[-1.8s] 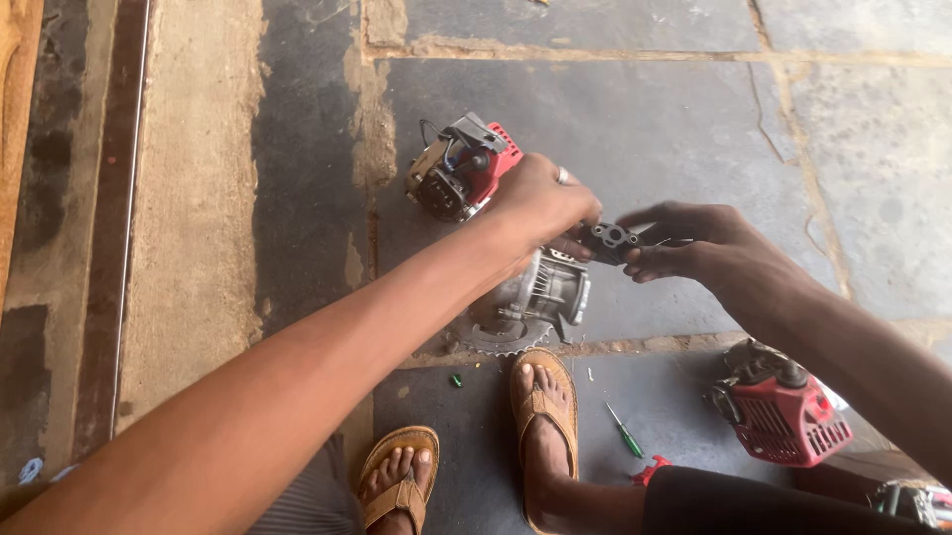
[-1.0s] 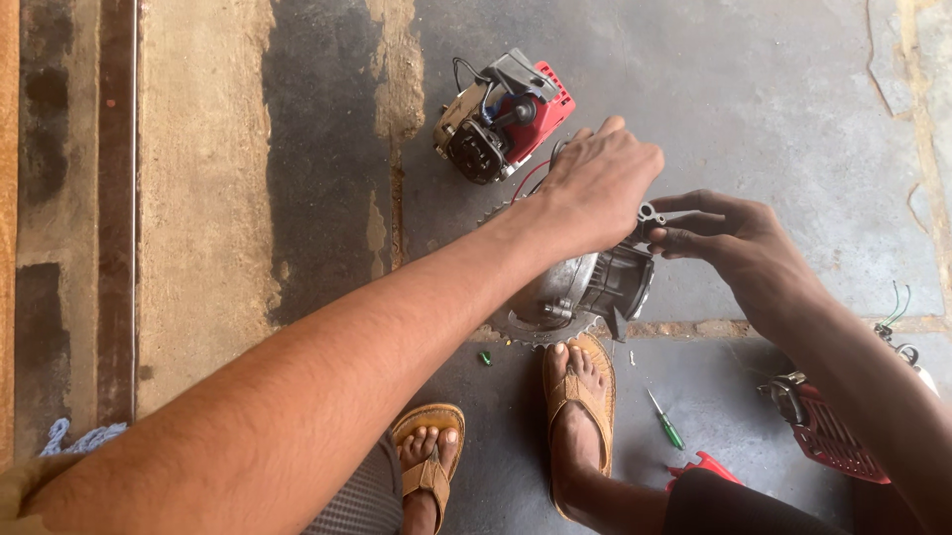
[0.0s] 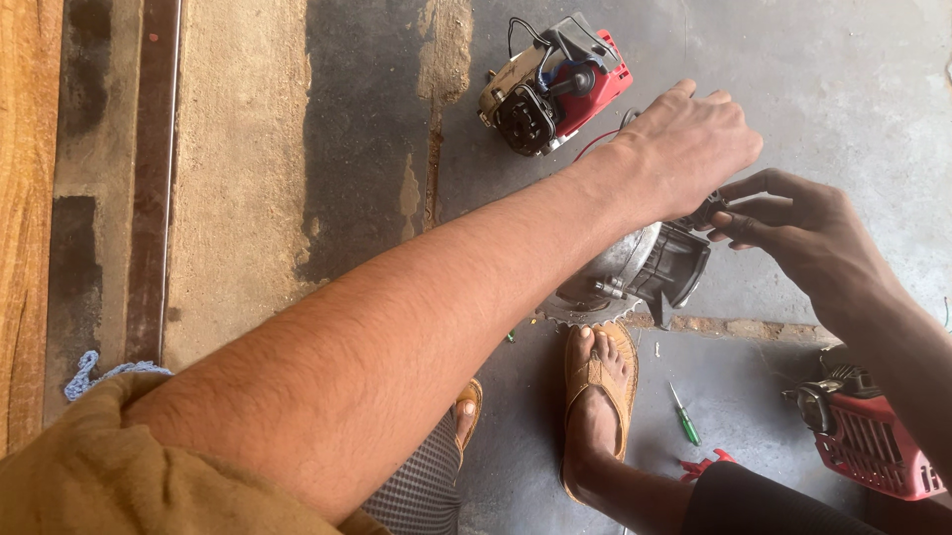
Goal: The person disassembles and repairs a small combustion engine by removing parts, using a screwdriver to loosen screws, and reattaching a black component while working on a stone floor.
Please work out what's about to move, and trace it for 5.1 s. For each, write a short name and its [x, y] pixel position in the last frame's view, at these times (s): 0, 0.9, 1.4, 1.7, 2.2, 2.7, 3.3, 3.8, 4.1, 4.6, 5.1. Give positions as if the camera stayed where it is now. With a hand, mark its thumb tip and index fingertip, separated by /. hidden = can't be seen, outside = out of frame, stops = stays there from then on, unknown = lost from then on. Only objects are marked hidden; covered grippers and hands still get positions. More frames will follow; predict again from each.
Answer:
black plastic intake spacer: [710, 208] [708, 217] hidden hidden hidden [659, 209] [659, 193] [666, 201] [680, 204] hidden hidden
bare silver engine with toothed disc: [628, 260] [628, 260] [628, 260] [618, 256] [628, 264] [617, 253] [623, 247] [643, 260] [640, 258] [646, 246] [639, 246]
large green-handled screwdriver with yellow shaft: hidden hidden hidden hidden hidden hidden hidden hidden [882, 532] outside outside
left hand: [698, 167]/[709, 163] [701, 192]/[714, 178] [702, 186]/[723, 178] [716, 175]/[729, 168] [691, 175]/[697, 195] [643, 225]/[643, 195] [636, 221]/[673, 157] [654, 229]/[677, 158] [665, 224]/[707, 161] [757, 224]/[728, 223] [736, 206]/[702, 195]
right hand: [720, 221]/[724, 206] [713, 222]/[716, 194] [716, 222]/[721, 195] [717, 222]/[718, 192] [773, 257]/[780, 222] [772, 534]/[773, 520] outside outside outside/[856, 524] outside outside

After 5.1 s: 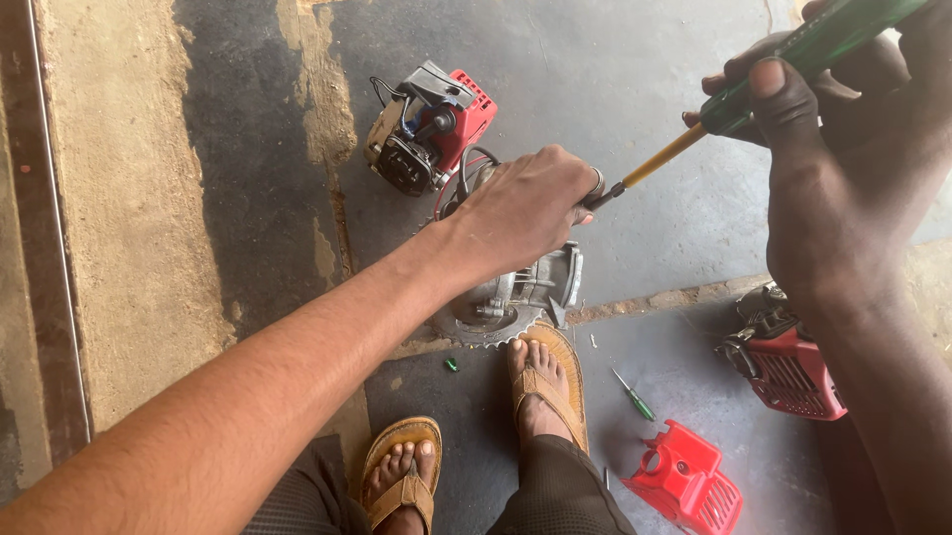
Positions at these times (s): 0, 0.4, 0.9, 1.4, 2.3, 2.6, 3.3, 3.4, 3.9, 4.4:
large green-handled screwdriver with yellow shaft: [714, 119] [704, 121] [696, 119] [702, 128] [715, 122] [705, 130] [693, 124] [695, 124] [692, 134] [687, 123]
left hand: [596, 212]/[567, 208] [584, 212]/[552, 218] [585, 216]/[565, 207] [583, 224]/[561, 216] [552, 208]/[566, 202] [556, 206]/[560, 205] [553, 206]/[553, 213] [556, 206]/[562, 209] [549, 205]/[561, 200] [549, 201]/[562, 192]
right hand: [759, 72]/[815, 33] [750, 78]/[804, 36] [705, 107]/[750, 90] [779, 81]/[769, 79] [740, 95]/[746, 70] [737, 106]/[739, 74] [734, 88]/[743, 85] [734, 81]/[743, 87] [719, 90]/[745, 84] [722, 85]/[745, 73]

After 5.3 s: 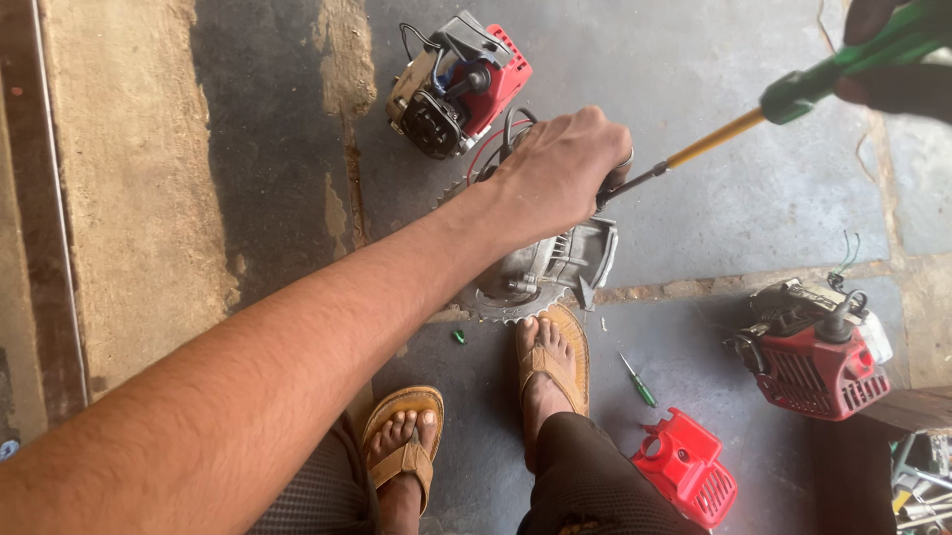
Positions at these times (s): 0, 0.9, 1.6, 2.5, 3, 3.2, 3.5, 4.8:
large green-handled screwdriver with yellow shaft: [773, 106] [761, 119] [746, 101] [764, 123] [755, 124] [756, 115] [760, 119] [750, 121]
right hand: [772, 67]/[792, 68] [773, 70]/[791, 70] [779, 74]/[798, 76] [774, 75]/[794, 75] [782, 80]/[801, 80] [785, 79]/[802, 78] [791, 80]/[802, 79] [789, 88]/[798, 71]

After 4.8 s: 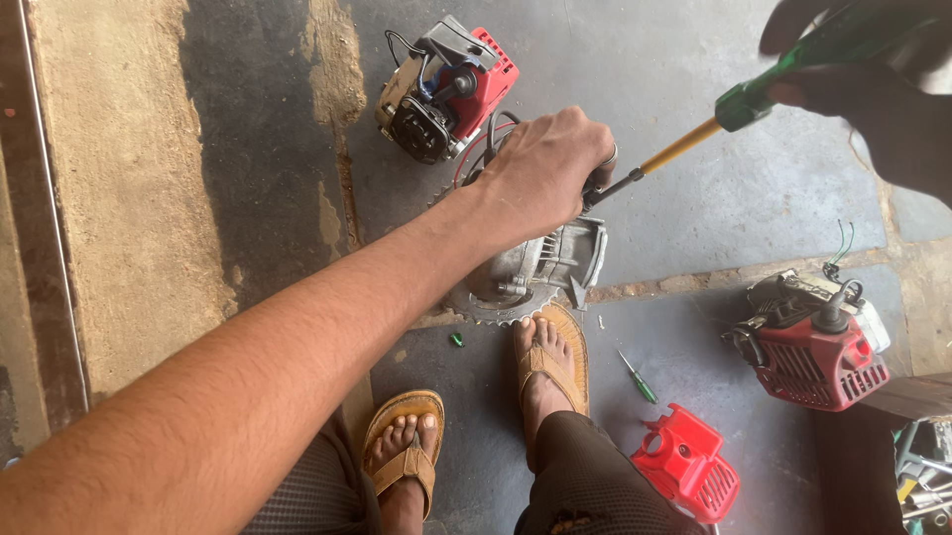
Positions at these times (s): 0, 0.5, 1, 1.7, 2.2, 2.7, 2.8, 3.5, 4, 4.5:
large green-handled screwdriver with yellow shaft: [729, 113] [723, 118] [762, 82] [713, 79] [704, 80] [683, 71] [692, 68] [681, 75] [668, 75] [693, 95]
left hand: [579, 176]/[589, 182] [583, 176]/[590, 174] [579, 177]/[591, 174] [602, 152]/[579, 150] [610, 152]/[584, 147] [612, 151]/[598, 131] [609, 151]/[606, 138] [622, 124]/[653, 118] [651, 122]/[655, 104] [656, 146]/[653, 122]
right hand: [764, 80]/[774, 62] [769, 88]/[773, 71] [785, 53]/[779, 39] [766, 62]/[753, 45] [756, 59]/[745, 47] [726, 55]/[728, 32] [733, 42]/[735, 21] [737, 32]/[744, 12] [746, 28]/[759, 11] [723, 6]/[768, 2]

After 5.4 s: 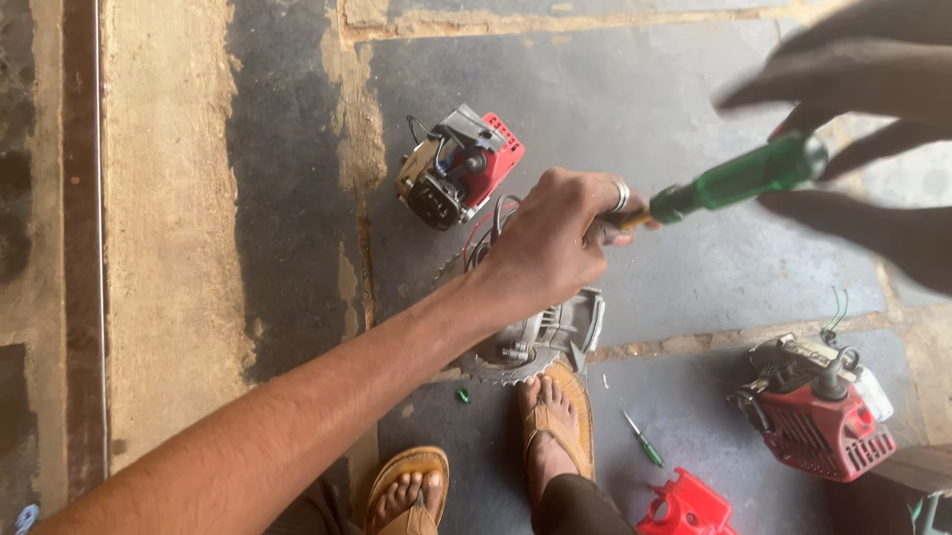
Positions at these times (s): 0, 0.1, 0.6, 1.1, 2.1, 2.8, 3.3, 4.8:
large green-handled screwdriver with yellow shaft: [677, 202] [670, 195] [671, 189] [673, 201] [709, 229] [796, 280] [687, 391] [659, 369]
left hand: [611, 231]/[640, 217] [612, 227]/[644, 210] [620, 224]/[639, 217] [627, 232]/[631, 217] [660, 249]/[671, 233] [527, 312]/[586, 271] [506, 388]/[578, 335] [510, 395]/[546, 349]
right hand: [734, 153]/[742, 131] [736, 162]/[738, 115] [712, 183]/[747, 100] [748, 172]/[766, 166] [737, 231]/[732, 190] [810, 285]/[795, 269] [719, 428]/[701, 379] [683, 408]/[689, 366]

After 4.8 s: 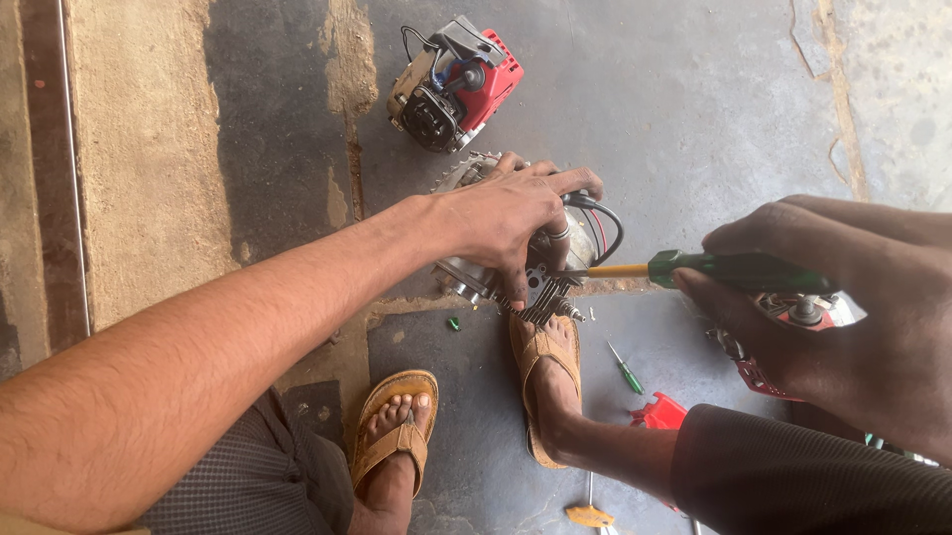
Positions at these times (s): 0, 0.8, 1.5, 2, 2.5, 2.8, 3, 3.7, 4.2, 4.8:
large green-handled screwdriver with yellow shaft: [669, 269] [606, 274] [675, 296] [661, 290] [667, 296] [678, 304] [686, 305] [693, 305] [678, 289] [656, 296]
left hand: [508, 315]/[544, 272] [521, 319]/[597, 237] [525, 323]/[602, 229] [526, 314]/[605, 221] [528, 315]/[607, 221] [526, 313]/[604, 221] [529, 315]/[606, 221] [533, 313]/[610, 222] [535, 314]/[610, 217] [529, 315]/[607, 224]
right hand: [691, 304]/[698, 265] [671, 346]/[681, 302] [685, 342]/[697, 271] [661, 318]/[692, 310] [726, 377]/[666, 285] [737, 380]/[678, 294] [751, 386]/[695, 292] [743, 390]/[708, 298] [725, 387]/[686, 280] [687, 389]/[720, 349]

